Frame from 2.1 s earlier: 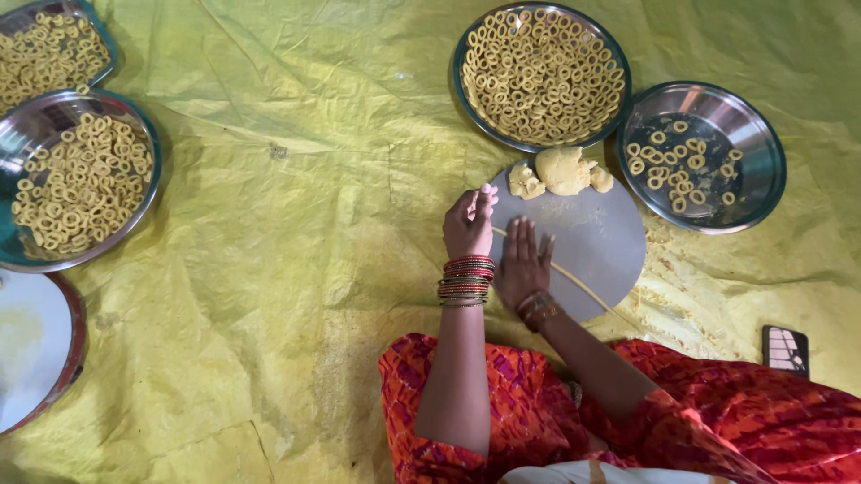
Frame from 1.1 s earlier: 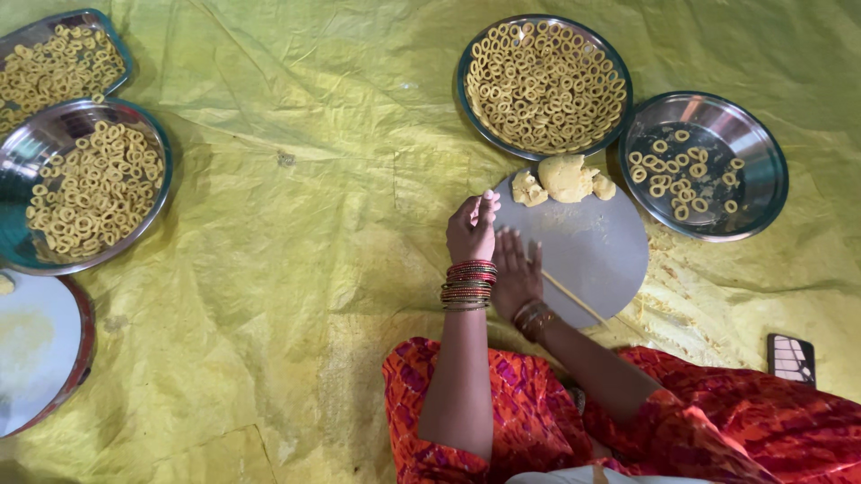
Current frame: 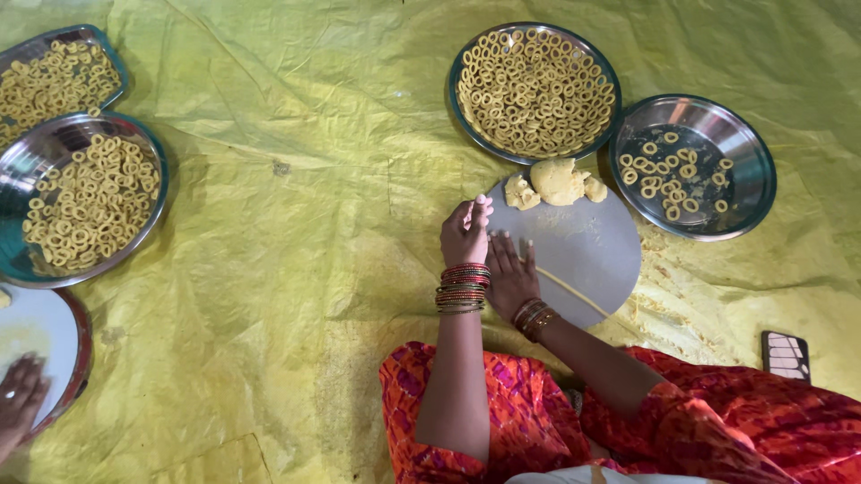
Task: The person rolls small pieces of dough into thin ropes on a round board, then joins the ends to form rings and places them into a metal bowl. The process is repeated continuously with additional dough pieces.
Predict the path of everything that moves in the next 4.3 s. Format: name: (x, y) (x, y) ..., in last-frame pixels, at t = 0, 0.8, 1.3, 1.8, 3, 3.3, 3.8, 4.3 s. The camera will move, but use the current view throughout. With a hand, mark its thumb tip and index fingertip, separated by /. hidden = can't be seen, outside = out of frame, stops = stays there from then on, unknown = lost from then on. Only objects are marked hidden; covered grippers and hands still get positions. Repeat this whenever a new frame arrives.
thin dough rope: (548, 274) (559, 259) (559, 259) (545, 282) (549, 267) stops
right hand: (482, 279)/(492, 237) (497, 254)/(528, 219) (497, 249)/(530, 217) (488, 292)/(494, 247) (468, 258)/(483, 218) (462, 284)/(469, 247) (496, 261)/(522, 222) (498, 249)/(527, 215)

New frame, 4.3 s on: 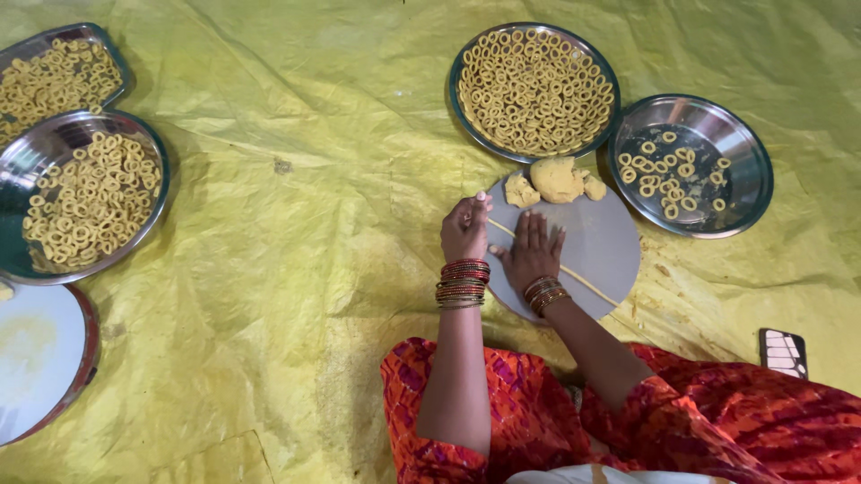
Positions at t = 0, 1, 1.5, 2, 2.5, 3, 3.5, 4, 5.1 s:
thin dough rope: (554, 263) (541, 293) (547, 285) (555, 261) (554, 261) (539, 273) (552, 252) (561, 260) (570, 261)
left hand: (482, 194)/(487, 200) (481, 194)/(488, 201) (482, 194)/(487, 202) (484, 194)/(489, 201) (486, 194)/(491, 203) (478, 198)/(483, 207) (482, 218)/(475, 223) (488, 235)/(491, 219) (514, 246)/(510, 242)
right hand: (497, 246)/(526, 212) (494, 294)/(513, 248) (495, 303)/(519, 259) (517, 258)/(553, 225) (526, 250)/(560, 217) (515, 299)/(548, 259) (573, 247)/(598, 218) (613, 246)/(610, 232) (548, 258)/(555, 230)

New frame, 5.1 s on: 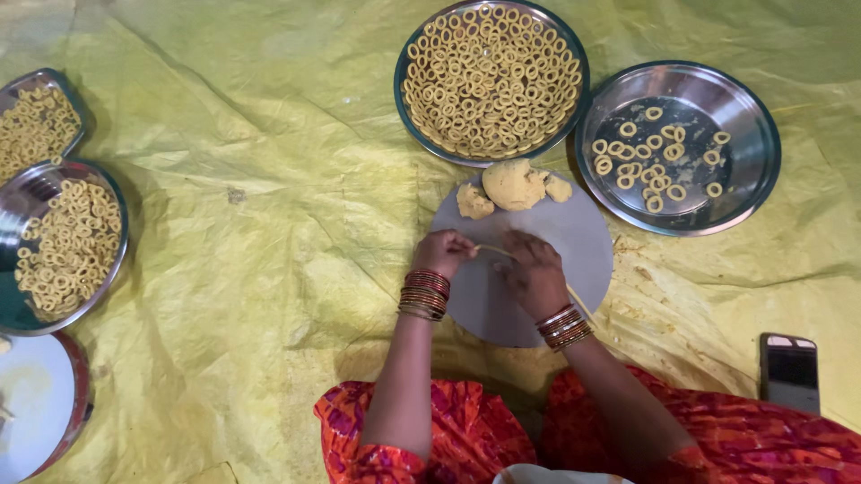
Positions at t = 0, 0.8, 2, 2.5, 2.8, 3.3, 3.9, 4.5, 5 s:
small dough ring: hidden hidden hidden (486, 255) (489, 250) (503, 258) (722, 167) stops
left hand: (476, 251)/(472, 246) (491, 238)/(490, 226) (493, 261)/(500, 243) (490, 254)/(494, 237) (488, 248)/(493, 237) (497, 252)/(502, 235) (496, 248)/(494, 242) (485, 247)/(481, 237) (481, 260)/(485, 245)
right hand: (503, 269)/(506, 238) (507, 266)/(502, 254) (502, 261)/(505, 258) (515, 254)/(514, 243) (519, 257)/(514, 233) (525, 256)/(513, 252) (652, 219)/(672, 195) (510, 259)/(513, 247) (501, 264)/(498, 253)

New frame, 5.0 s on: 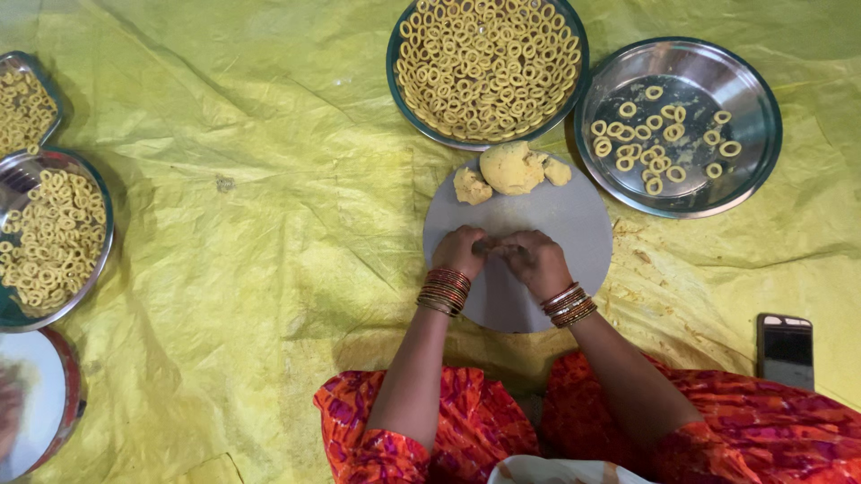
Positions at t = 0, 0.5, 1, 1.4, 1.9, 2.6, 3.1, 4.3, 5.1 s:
thin dough rope: (525, 261) (529, 252) (521, 261) (525, 262) (530, 259) (534, 258) (536, 256) (543, 260) (543, 260)
small dough ring: hidden hidden hidden hidden (495, 236) (479, 234) (489, 230) (633, 159) (633, 159)
left hand: (482, 248)/(485, 233) (493, 257)/(493, 239) (479, 225)/(478, 208) (491, 235)/(487, 211) (494, 239)/(497, 215) (481, 239)/(478, 211) (487, 235)/(485, 210) (490, 270)/(454, 214) (486, 276)/(464, 230)
right hand: (501, 252)/(498, 242) (516, 239)/(512, 233) (503, 255)/(504, 243) (501, 251)/(501, 238) (514, 246)/(501, 240) (528, 235)/(517, 224) (525, 238)/(523, 212) (595, 205)/(601, 182) (570, 271)/(609, 221)

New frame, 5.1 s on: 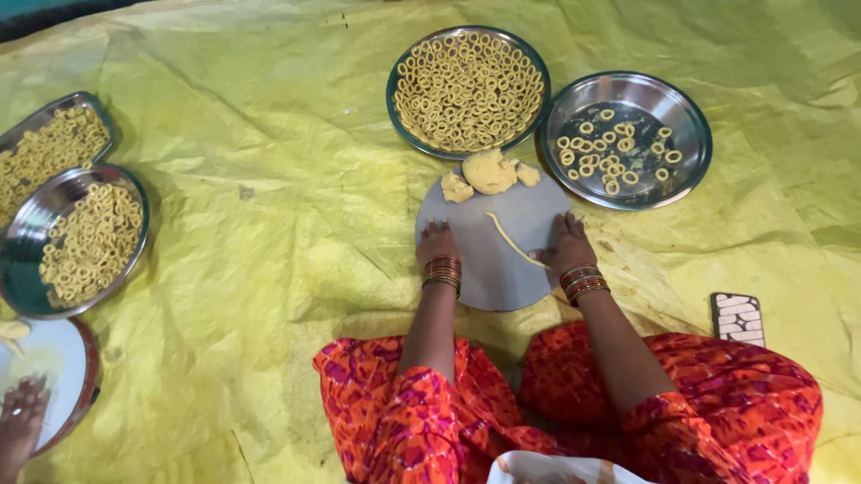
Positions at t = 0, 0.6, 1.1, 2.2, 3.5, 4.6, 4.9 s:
thin dough rope: (513, 246) (521, 236) (506, 262) (497, 219) (484, 203) (481, 230) (484, 209)
left hand: (461, 259)/(444, 219) (479, 289)/(464, 265) (498, 282)/(479, 253) (421, 220)/(413, 210) (402, 202)/(400, 193) stops
right hand: (532, 253)/(563, 212) (542, 247)/(543, 241) (503, 256)/(494, 257) (466, 258)/(480, 210) (450, 213)/(478, 177) (447, 277)/(459, 230) (432, 225)/(451, 183)

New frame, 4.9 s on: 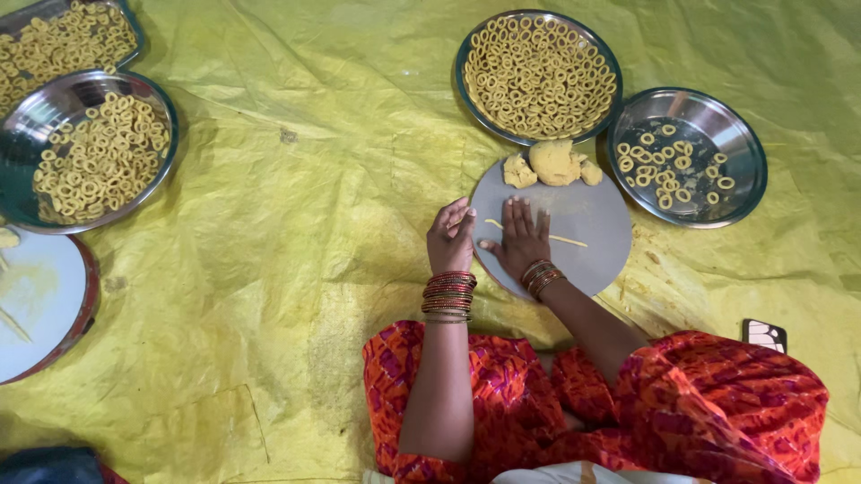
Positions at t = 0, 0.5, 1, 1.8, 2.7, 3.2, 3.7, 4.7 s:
thin dough rope: (535, 235) (537, 237) (532, 256) (535, 239) (536, 257) (538, 250) (540, 242) (521, 262)
left hand: (472, 212)/(467, 202) (475, 212)/(469, 202) (470, 208)/(465, 200) (472, 213)/(466, 203) (473, 209)/(468, 200) (470, 214)/(465, 204) (467, 214)/(463, 204) (475, 258)/(475, 243)
right hand: (484, 243)/(510, 203) (486, 242)/(512, 203) (476, 302)/(488, 249) (473, 244)/(488, 202) (474, 292)/(498, 247) (483, 278)/(509, 235) (489, 264)/(513, 221) (526, 275)/(529, 240)

